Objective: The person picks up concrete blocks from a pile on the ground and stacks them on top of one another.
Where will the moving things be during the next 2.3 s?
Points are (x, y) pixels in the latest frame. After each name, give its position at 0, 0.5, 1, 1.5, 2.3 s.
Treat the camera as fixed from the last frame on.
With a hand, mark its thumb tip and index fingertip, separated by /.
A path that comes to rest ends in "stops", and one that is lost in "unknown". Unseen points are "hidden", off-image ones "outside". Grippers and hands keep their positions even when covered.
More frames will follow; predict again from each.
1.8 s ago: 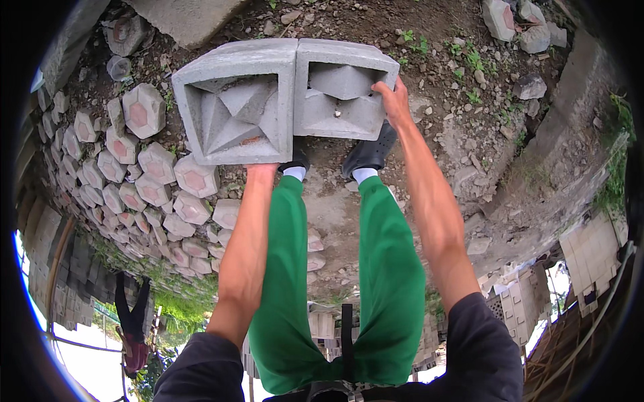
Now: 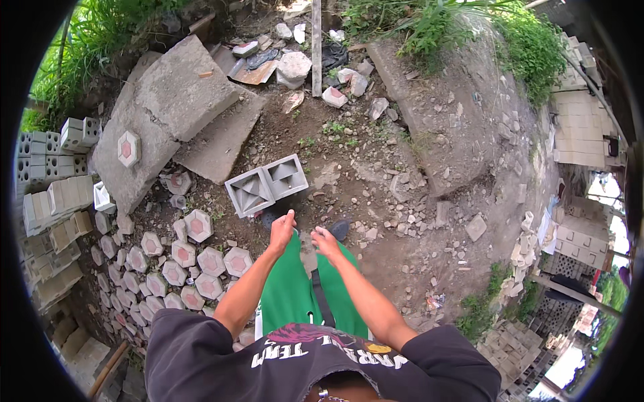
left hand: (292, 210)/(294, 226) (394, 258)/(384, 257) (433, 312)/(427, 308) (442, 345)/(439, 342) (431, 384)/(429, 381)
right hand: (312, 231)/(317, 226) (401, 282)/(399, 272) (419, 338)/(416, 331) (419, 365)/(415, 360) (411, 394)/(407, 391)

